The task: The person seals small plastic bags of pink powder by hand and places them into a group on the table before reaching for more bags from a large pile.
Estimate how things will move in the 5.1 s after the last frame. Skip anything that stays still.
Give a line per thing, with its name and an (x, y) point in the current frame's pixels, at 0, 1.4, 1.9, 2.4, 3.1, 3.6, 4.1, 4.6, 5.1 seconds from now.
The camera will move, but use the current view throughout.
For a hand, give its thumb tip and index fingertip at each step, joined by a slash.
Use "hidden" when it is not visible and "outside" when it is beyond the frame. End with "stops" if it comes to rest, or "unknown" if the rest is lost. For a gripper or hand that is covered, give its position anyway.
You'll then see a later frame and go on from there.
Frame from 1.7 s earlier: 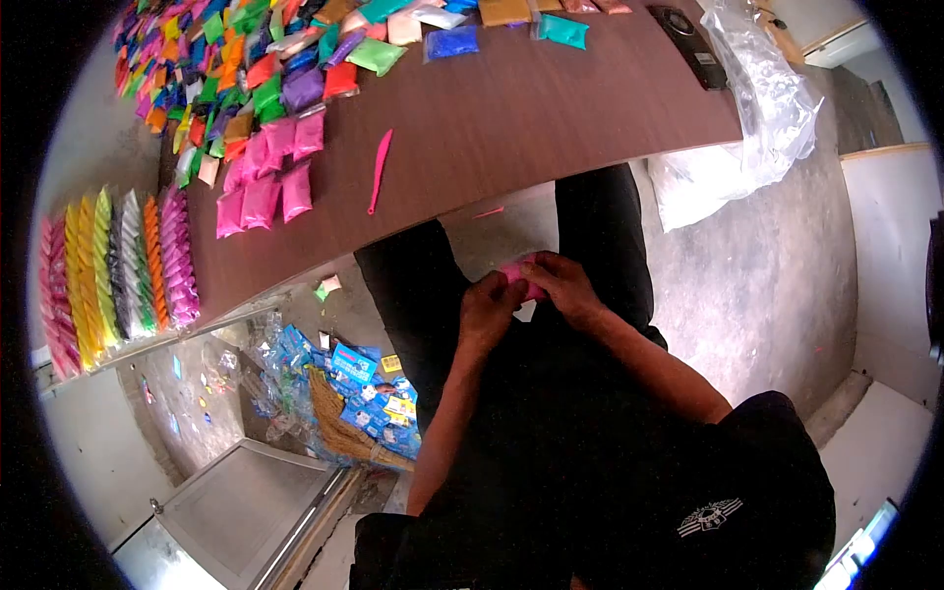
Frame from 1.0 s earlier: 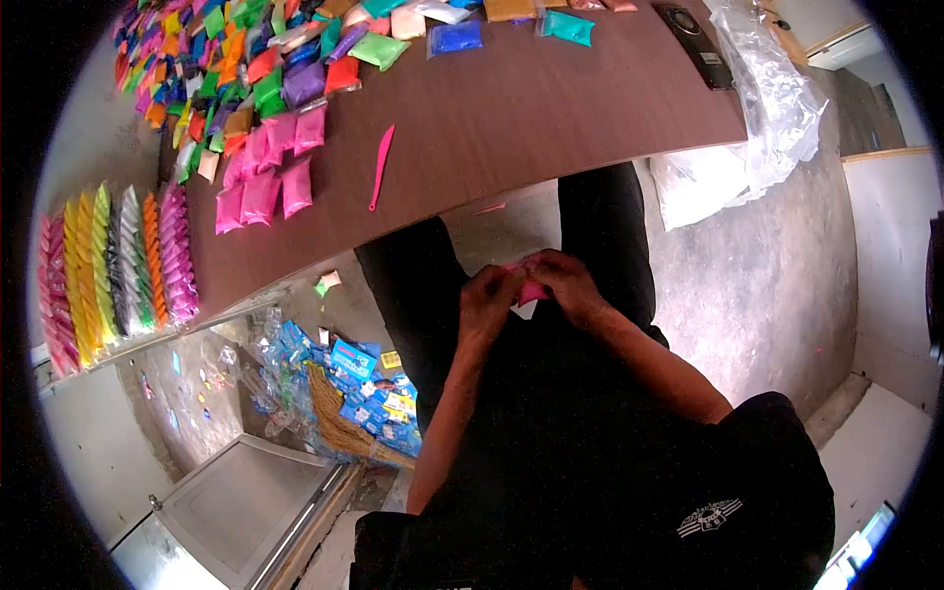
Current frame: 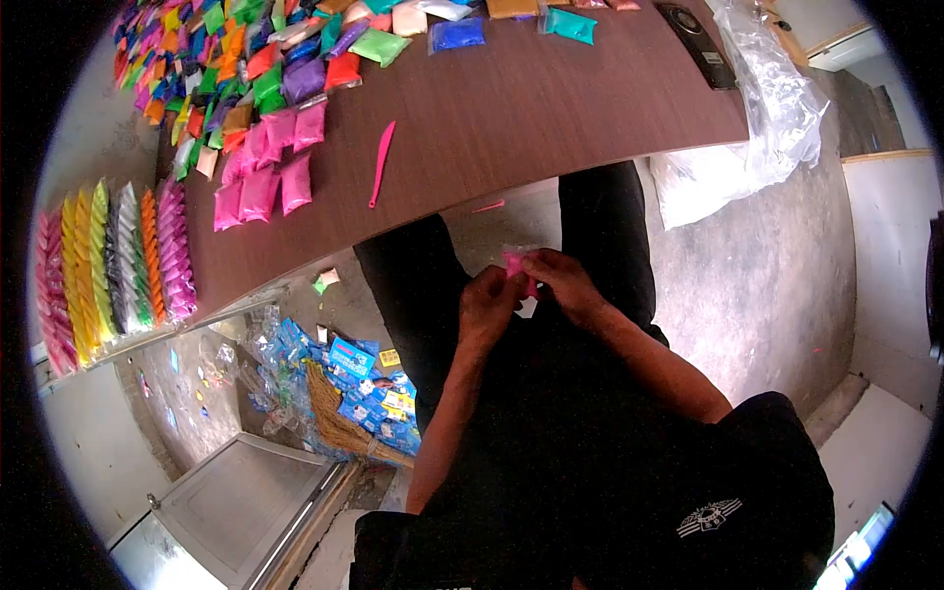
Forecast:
small bag of pink powder: (519, 271) (520, 272) (512, 275) (520, 282) (522, 276) (535, 281) stops
right hand: (525, 264)/(517, 267) (533, 257)/(524, 267) (523, 285)/(517, 257) (528, 291)/(519, 267) (531, 284)/(528, 272) (540, 293)/(533, 281) (542, 293)/(538, 278) (547, 282)/(537, 274) (544, 283)/(531, 269)

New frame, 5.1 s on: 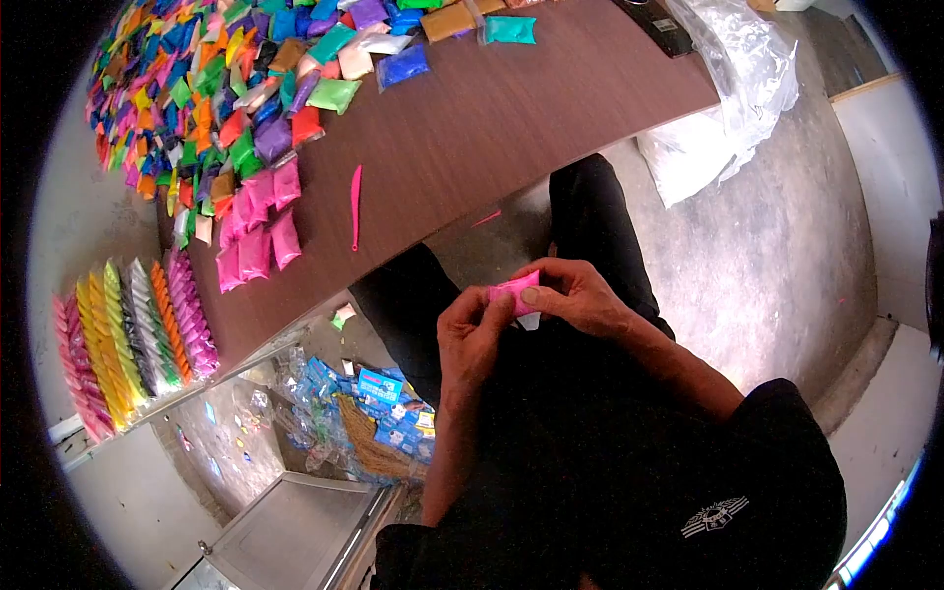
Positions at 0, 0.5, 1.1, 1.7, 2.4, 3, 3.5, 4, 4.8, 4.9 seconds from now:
small bag of pink powder: (518, 292) (513, 291) (509, 294) (503, 290) (507, 284) (508, 309) (530, 300) (540, 291) stops
left hand: (509, 298)/(511, 296) (508, 294)/(510, 291) (497, 298)/(497, 299) (502, 300)/(500, 293) (510, 307)/(510, 299) (494, 298)/(496, 297) (520, 294)/(518, 289) (533, 294)/(531, 291) (529, 285)/(527, 282) (527, 285)/(526, 284)
right hand: (526, 295)/(514, 282) (522, 294)/(515, 287) (520, 296)/(511, 292) (516, 297)/(508, 291) (511, 291)/(504, 285) (505, 300)/(499, 287) (532, 289)/(524, 282) (546, 281)/(534, 282) stops

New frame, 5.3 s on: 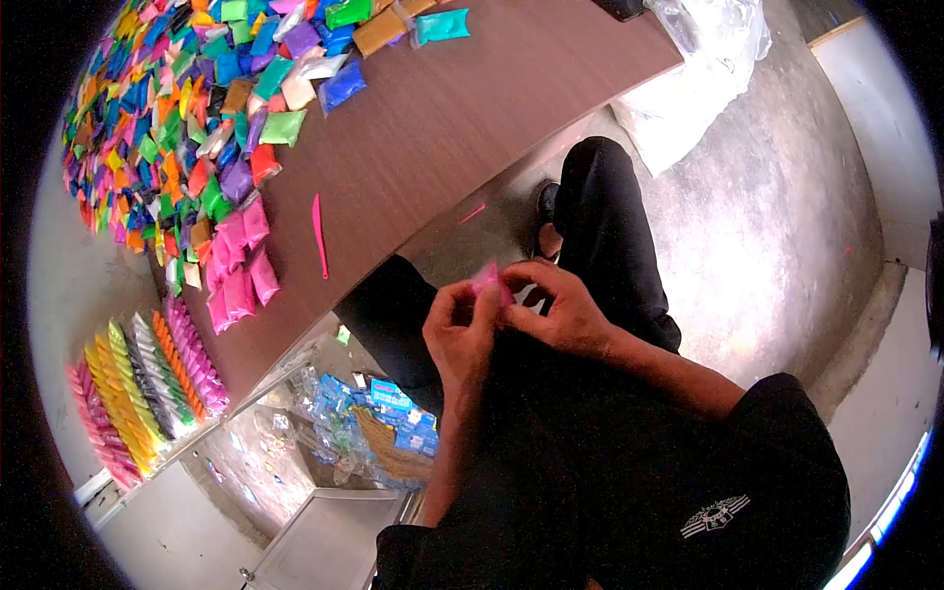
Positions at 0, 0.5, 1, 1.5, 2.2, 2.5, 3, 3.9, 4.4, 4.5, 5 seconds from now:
small bag of pink powder: (493, 286) (504, 282) (507, 305) (510, 303) (505, 283) (513, 288) (510, 282) (397, 187) (368, 184) stops
pink plastic knife: (319, 236) (319, 236) (319, 236) (319, 236) (319, 236) (319, 236) (319, 236) (319, 236) (319, 236) (319, 236) (308, 211)
left hand: (486, 288)/(485, 287) (490, 291)/(489, 281) (494, 295)/(496, 290) (496, 291)/(497, 285) (504, 297)/(505, 295) (511, 302)/(512, 300) (506, 299)/(507, 293) (327, 272)/(310, 266) (326, 250)/(312, 244) (320, 250)/(309, 244) (300, 241)/(297, 224)
right hand: (506, 310)/(505, 274) (511, 290)/(498, 282) (511, 290)/(506, 287) (510, 290)/(503, 285) (512, 277)/(501, 274) (512, 282)/(504, 282) (512, 273)/(505, 274) (384, 177)/(382, 141) (388, 210)/(362, 175) (387, 209)/(361, 174) (398, 203)/(362, 184)

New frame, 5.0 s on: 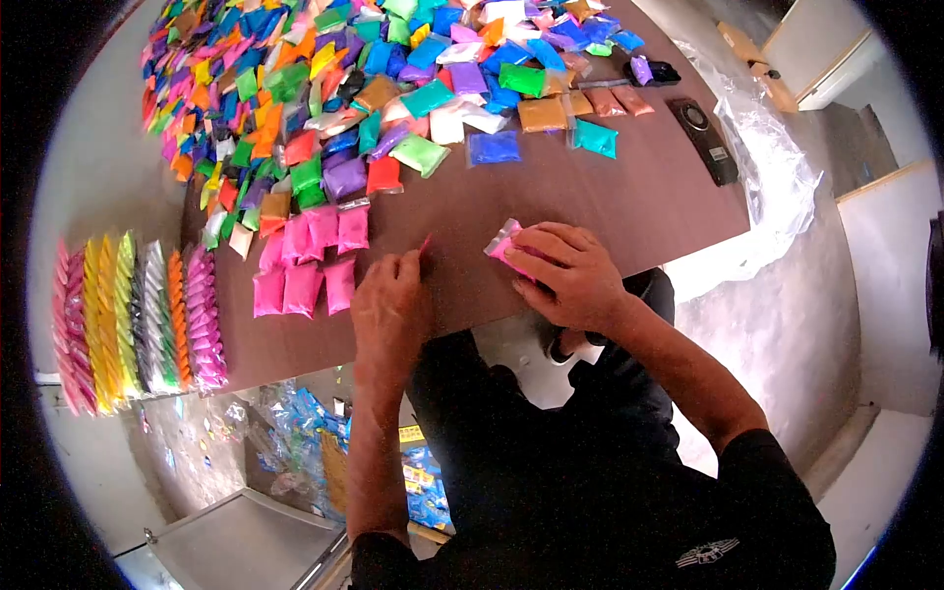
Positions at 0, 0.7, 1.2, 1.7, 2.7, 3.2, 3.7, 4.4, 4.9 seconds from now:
pink plastic knife: (425, 248) (483, 244) (500, 226) (490, 244) (498, 237) (526, 227) (490, 240) (500, 257) (491, 251)
left hand: (412, 273)/(412, 256) (474, 249)/(468, 247) (490, 228)/(484, 230) (481, 255)/(475, 257) (488, 246)/(482, 243) (514, 227)/(506, 225) (485, 248)/(477, 249) (496, 271)/(489, 274) (496, 280)/(492, 281)
right hand: (527, 282)/(512, 254) (526, 275)/(509, 249) (524, 280)/(512, 250) (527, 281)/(517, 248) (529, 274)/(531, 257) (535, 274)/(533, 255) stops

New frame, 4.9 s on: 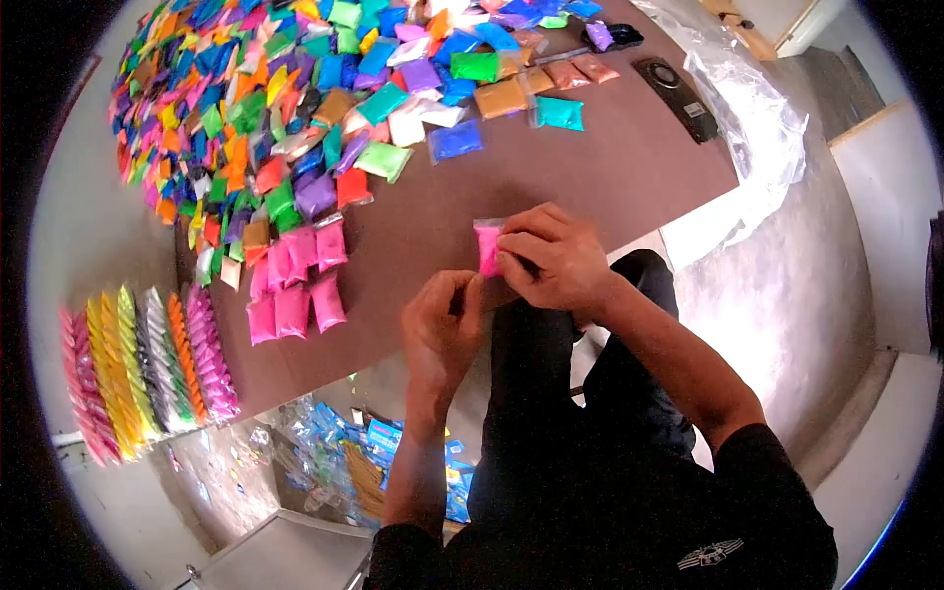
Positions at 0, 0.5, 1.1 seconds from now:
left hand: (470, 276)/(467, 278) (461, 259)/(457, 260) (448, 263)/(447, 261)

